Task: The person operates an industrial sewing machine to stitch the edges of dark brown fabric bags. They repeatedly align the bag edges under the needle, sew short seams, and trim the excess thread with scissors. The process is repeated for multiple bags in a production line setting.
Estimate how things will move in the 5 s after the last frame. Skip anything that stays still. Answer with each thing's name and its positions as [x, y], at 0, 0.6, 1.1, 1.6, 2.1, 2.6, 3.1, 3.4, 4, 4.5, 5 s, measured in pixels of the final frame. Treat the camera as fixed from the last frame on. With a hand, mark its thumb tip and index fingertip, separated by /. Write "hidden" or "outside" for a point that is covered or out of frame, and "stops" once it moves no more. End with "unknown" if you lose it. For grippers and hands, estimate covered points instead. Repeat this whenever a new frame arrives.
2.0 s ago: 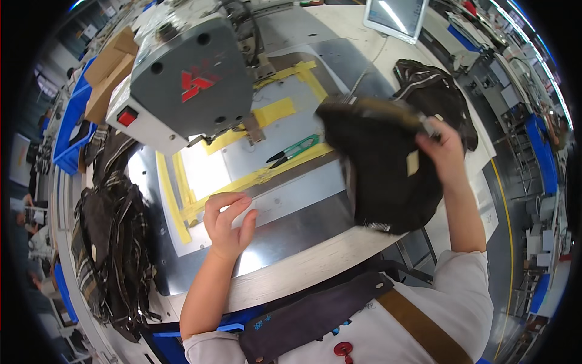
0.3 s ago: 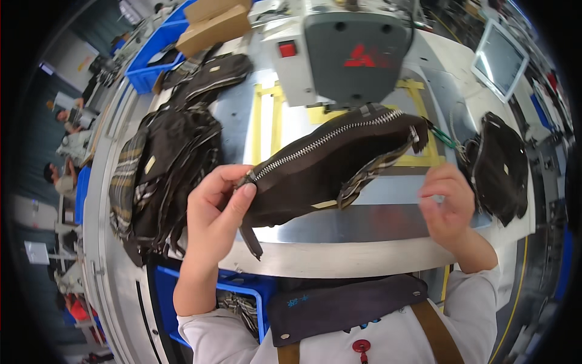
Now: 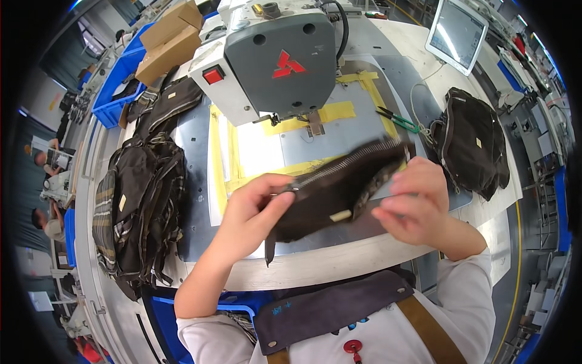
dark brown zippered bag with plaid lining: [335, 193] [338, 218] [338, 202] [312, 212] stops
left hand: [287, 197]/[291, 183] [315, 178]/[313, 168] [307, 168]/[300, 167] [300, 161]/[297, 156] [304, 171]/[303, 165] stops
right hand: [371, 209]/[384, 200] [333, 181]/[334, 178] [324, 155]/[323, 153] [316, 163]/[319, 150] [317, 160]/[314, 155] [316, 174]/[319, 168] [314, 163]/[318, 162] [314, 161]/[319, 161] [316, 168]/[317, 162] [317, 164]/[319, 157] [316, 167]/[318, 163]

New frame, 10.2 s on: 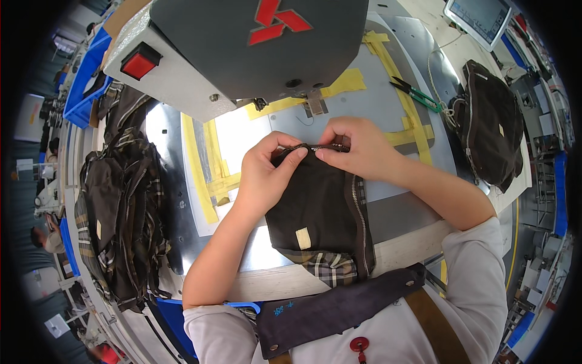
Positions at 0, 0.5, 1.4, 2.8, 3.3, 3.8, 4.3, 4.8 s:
dark brown zippered bag with plaid lining: [321, 216] [323, 220] [323, 213] [326, 217] [323, 202] [326, 187] [322, 184] [322, 182]
left hand: [302, 151]/[297, 147] [309, 158]/[304, 155] [303, 146]/[298, 142] [304, 150]/[299, 146] [306, 132]/[299, 130] [304, 121]/[296, 118] [307, 112]/[296, 108] [305, 110]/[297, 102]
right hand: [320, 156]/[326, 149] [318, 153]/[319, 149] [324, 149]/[331, 142] [320, 154]/[325, 146] [328, 127]/[333, 123] [327, 113]/[328, 105] [329, 112]/[323, 110] [331, 110]/[322, 109]

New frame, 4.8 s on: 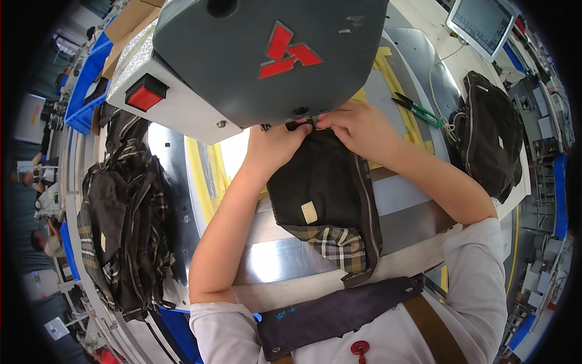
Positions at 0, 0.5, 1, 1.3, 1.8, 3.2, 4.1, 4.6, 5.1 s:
dark brown zippered bag with plaid lining: [325, 197] [324, 200] [327, 199] [323, 201] [325, 201] [324, 200] [313, 201] [316, 202] [318, 202]
left hand: [309, 126]/[300, 117] [307, 124]/[299, 117] [314, 154]/[310, 138] [313, 160]/[309, 135] [312, 163]/[312, 136] [312, 160]/[311, 137] [299, 153]/[308, 135] [302, 155]/[310, 134] [305, 161]/[313, 131]
right hand: [334, 126]/[325, 125] [331, 135]/[319, 129] [331, 136]/[320, 126] [332, 135]/[339, 126] [329, 129]/[328, 119] [333, 124]/[333, 115] [331, 129]/[328, 129] [332, 127]/[328, 128] [337, 130]/[325, 125]

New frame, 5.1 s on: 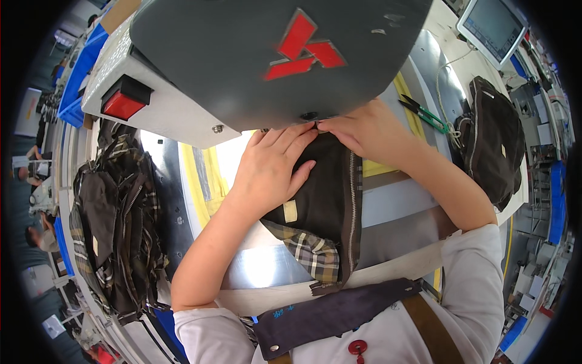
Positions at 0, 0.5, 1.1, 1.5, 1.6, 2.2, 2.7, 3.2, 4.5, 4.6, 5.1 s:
dark brown zippered bag with plaid lining: [317, 207] [317, 206] [318, 205] [318, 202] [317, 199] [312, 200] [314, 204] [313, 203] [312, 197] [305, 198] [314, 258]
green thread snips: [425, 114] [425, 114] [425, 114] [425, 114] [425, 114] [425, 114] [425, 114] [425, 114] [425, 114] [425, 114] [410, 118]
left hand: [305, 163]/[315, 132] [303, 165]/[310, 133] [302, 163]/[307, 131] [303, 156]/[306, 128] [301, 152]/[302, 125] [296, 154]/[300, 124] [292, 157]/[295, 132] [292, 156]/[294, 130] [299, 136]/[288, 125] [295, 130]/[280, 123] [321, 211]/[321, 197]
right hand: [340, 131]/[327, 125] [343, 143]/[327, 128] [343, 139]/[326, 124] [343, 135]/[326, 121] [342, 130]/[325, 117] [330, 138]/[317, 121] [321, 143]/[313, 129] [320, 141]/[313, 128] [332, 128]/[325, 119] [327, 134]/[323, 127] [410, 137]/[410, 119]

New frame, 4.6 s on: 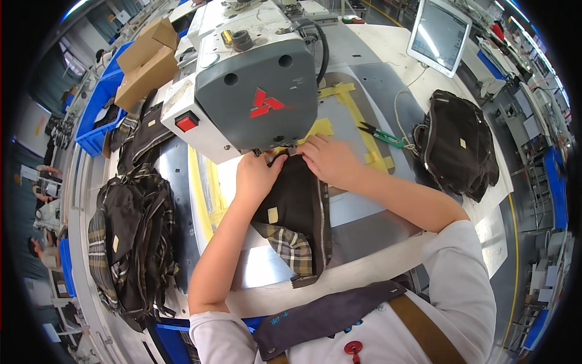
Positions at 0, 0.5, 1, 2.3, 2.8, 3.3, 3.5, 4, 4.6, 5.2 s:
dark brown zippered bag with plaid lining: [294, 213] [304, 263] [325, 244] [298, 264] [295, 261] [323, 230] [330, 217] [331, 213] [326, 234] [309, 229]
green thread snips: [383, 136] [372, 139] [369, 131] [329, 174] [348, 154] [365, 147] stops
left hand: [283, 160]/[271, 156] [306, 220]/[305, 210] [319, 204]/[320, 195] [299, 221]/[297, 215] [292, 215]/[290, 209] [295, 237]/[295, 246] [300, 236]/[301, 244] [302, 233]/[305, 240] [321, 238]/[315, 214] [277, 217]/[269, 206]
right hand: [306, 161]/[303, 155] [374, 154]/[371, 140] [364, 137]/[368, 126] [325, 184]/[331, 171] [339, 161]/[343, 145] [325, 203]/[319, 197] [330, 181]/[320, 178] [328, 180]/[318, 175] [313, 208]/[311, 200] [322, 177]/[311, 166]

